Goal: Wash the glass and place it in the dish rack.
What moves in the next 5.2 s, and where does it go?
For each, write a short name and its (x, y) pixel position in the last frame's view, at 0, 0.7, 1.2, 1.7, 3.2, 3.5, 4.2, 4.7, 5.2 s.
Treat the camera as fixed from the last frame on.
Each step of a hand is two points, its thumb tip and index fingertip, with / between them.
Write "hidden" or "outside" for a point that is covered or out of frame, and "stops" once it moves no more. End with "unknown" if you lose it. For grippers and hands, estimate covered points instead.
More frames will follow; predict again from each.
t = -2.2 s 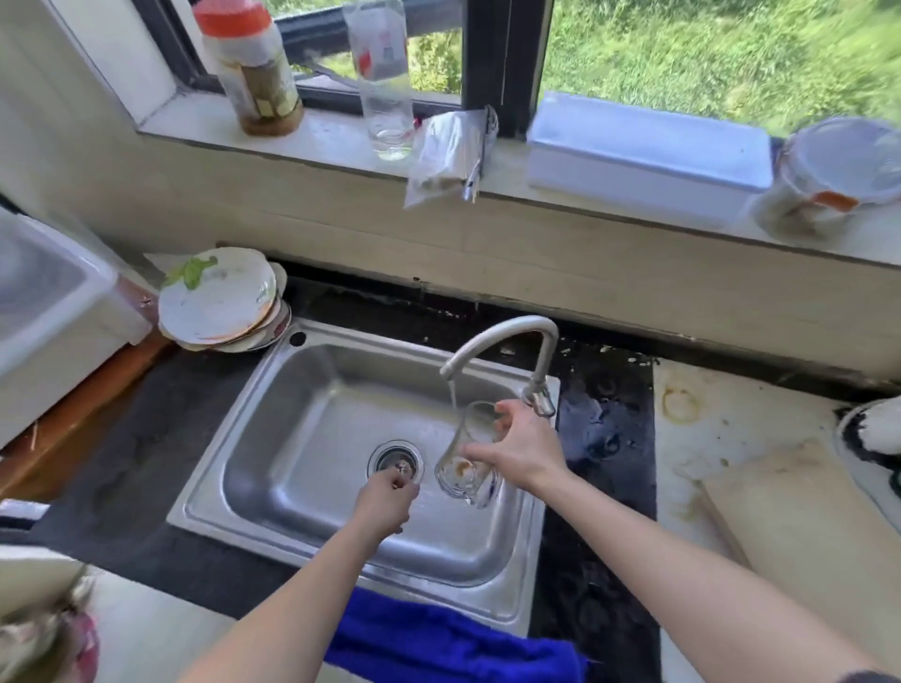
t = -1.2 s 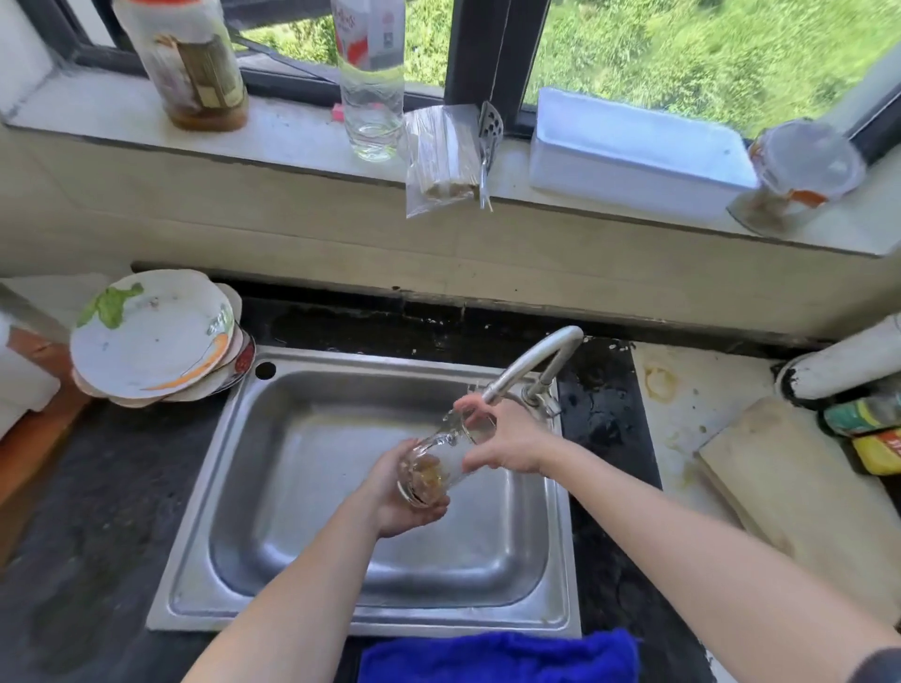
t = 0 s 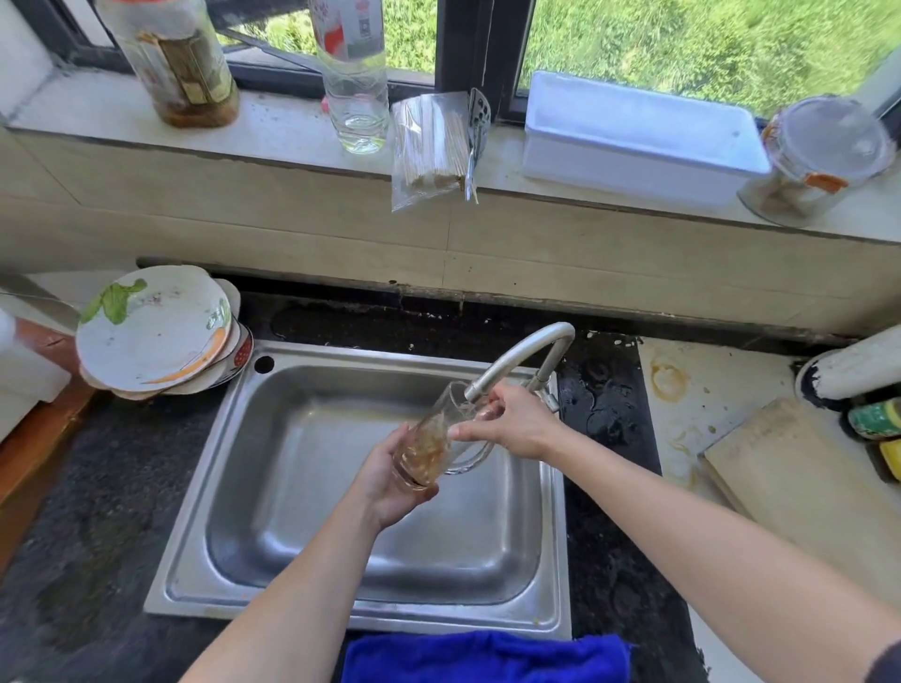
clear glass mug: (439, 435) (438, 458) (441, 449) (447, 448) (473, 409) (456, 409) (438, 417) (441, 428) (435, 431)
left hand: (419, 426)/(439, 435) (415, 439)/(441, 462) (409, 430)/(445, 459) (421, 428)/(425, 449) (444, 355)/(462, 385) (442, 362)/(447, 382) (430, 372)/(430, 387) (440, 384)/(437, 404) (426, 390)/(434, 407)
right hand: (445, 433)/(467, 399) (440, 441)/(446, 418) (454, 441)/(459, 412) (465, 406)/(463, 420) (506, 390)/(480, 373) (508, 435)/(496, 413) (482, 452)/(451, 435) (478, 449)/(455, 441) (465, 466)/(454, 456)

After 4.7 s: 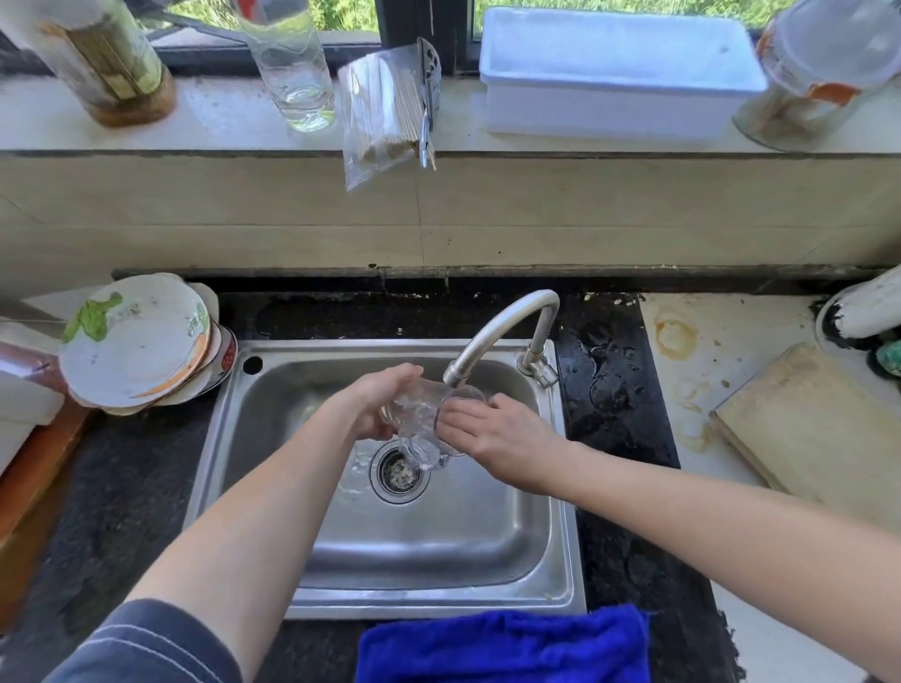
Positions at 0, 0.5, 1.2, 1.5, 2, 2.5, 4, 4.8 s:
clear glass mug: (431, 414) (424, 418) (431, 402) (435, 411) (423, 407) (412, 421) (468, 424) (466, 417)
left hand: (427, 368)/(426, 389) (412, 376)/(425, 392) (426, 396)/(439, 395) (434, 385)/(441, 401) (409, 380)/(435, 405) (405, 387)/(411, 413) (443, 409)/(442, 422) (426, 385)/(441, 405)
right hand: (470, 432)/(446, 425) (456, 452)/(443, 443) (443, 419)/(440, 415) (475, 447)/(455, 436) (435, 431)/(430, 425) (460, 439)/(430, 441) (474, 382)/(485, 365) (487, 404)/(488, 399)

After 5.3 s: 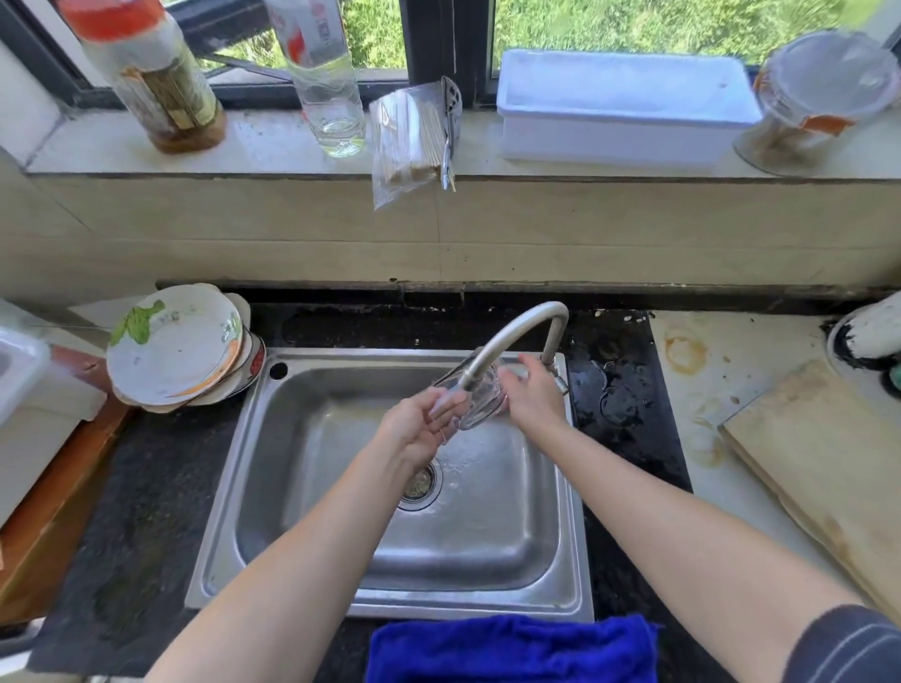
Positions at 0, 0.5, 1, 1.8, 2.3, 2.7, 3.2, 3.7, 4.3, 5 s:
clear glass mug: (476, 394) (457, 388) (484, 409) (461, 403) (472, 408) (462, 412) (470, 402) (467, 418) (463, 420) (468, 409)
left hand: (441, 397)/(448, 397) (432, 393)/(441, 390) (455, 383)/(457, 392) (427, 411)/(436, 398) (448, 409)/(455, 424) (441, 398)/(438, 396) (447, 401)/(456, 426) (437, 414)/(450, 412) (472, 450)/(462, 417) (455, 434)/(441, 457)
right hand: (503, 365)/(517, 354) (458, 345)/(458, 369) (487, 359)/(496, 356) (476, 352)/(491, 350) (465, 367)/(509, 347) (476, 356)/(484, 365) (480, 364)/(515, 360) (473, 378)/(517, 368) (475, 399)/(474, 375) (443, 411)/(465, 377)

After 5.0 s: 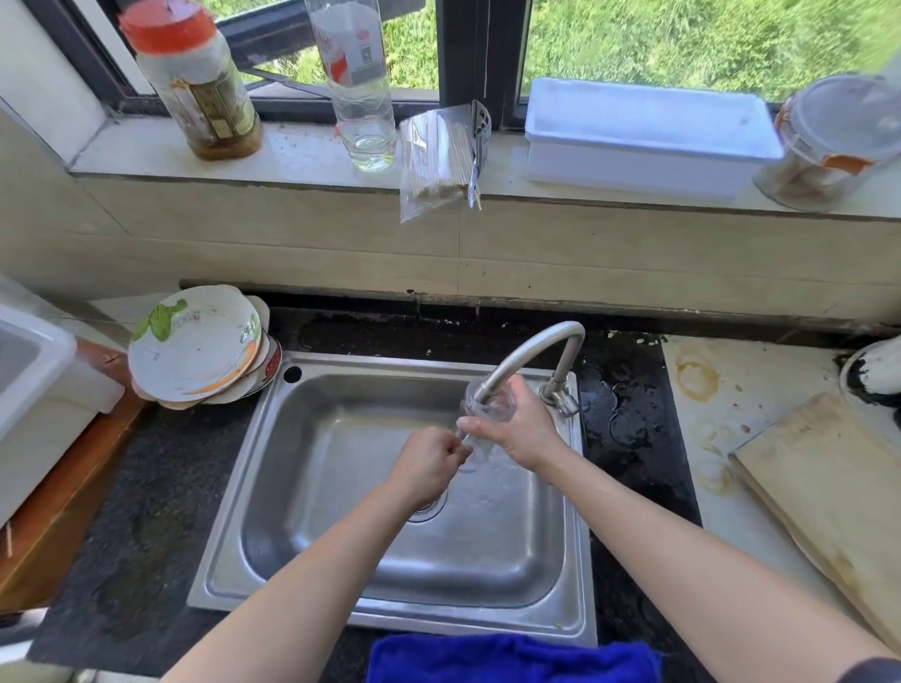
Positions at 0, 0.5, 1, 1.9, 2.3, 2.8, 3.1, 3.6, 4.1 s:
clear glass mug: (481, 423) (468, 428) (487, 434) (480, 423) (487, 448) (499, 465) (617, 520) outside hidden
left hand: (467, 446)/(452, 469) (466, 449)/(452, 476) (477, 440)/(466, 462) (486, 432)/(489, 438) (481, 484)/(474, 496) (475, 510)/(479, 488) (485, 495)/(490, 474) outside unknown
right hand: (457, 423)/(479, 390) (466, 386)/(470, 398) (527, 403)/(518, 426) (561, 399)/(567, 397) (522, 412)/(531, 409) (493, 451)/(530, 421) (590, 512)/(636, 462) outside unknown

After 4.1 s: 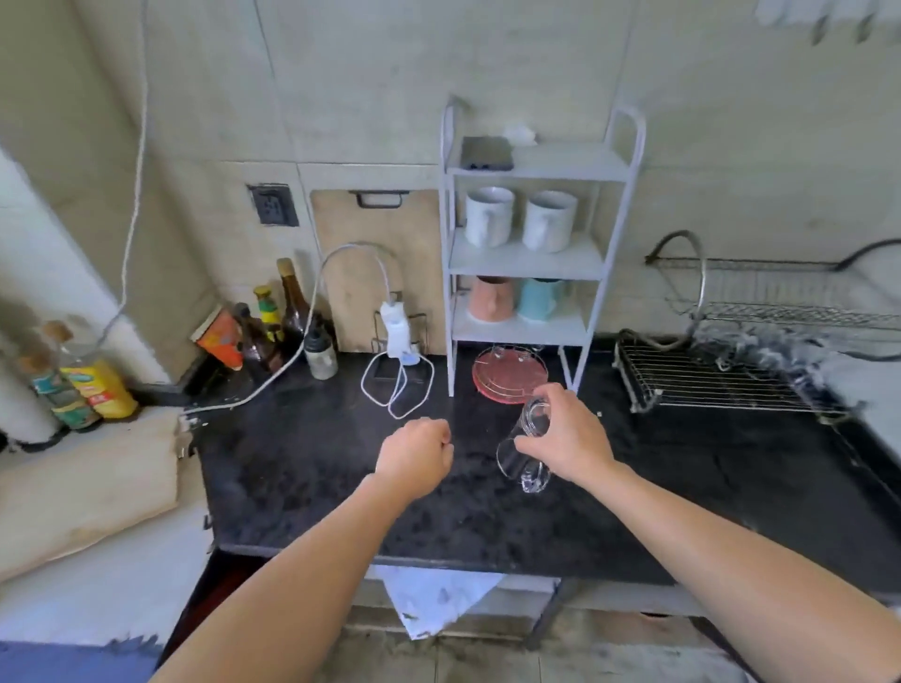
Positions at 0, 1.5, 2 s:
clear glass mug: (528, 446) (766, 353) (772, 347)
left hand: (447, 439)/(446, 438) (704, 276)/(688, 275) (701, 280)/(694, 283)
right hand: (515, 439)/(532, 396) (754, 357)/(767, 334) (759, 369)/(776, 334)

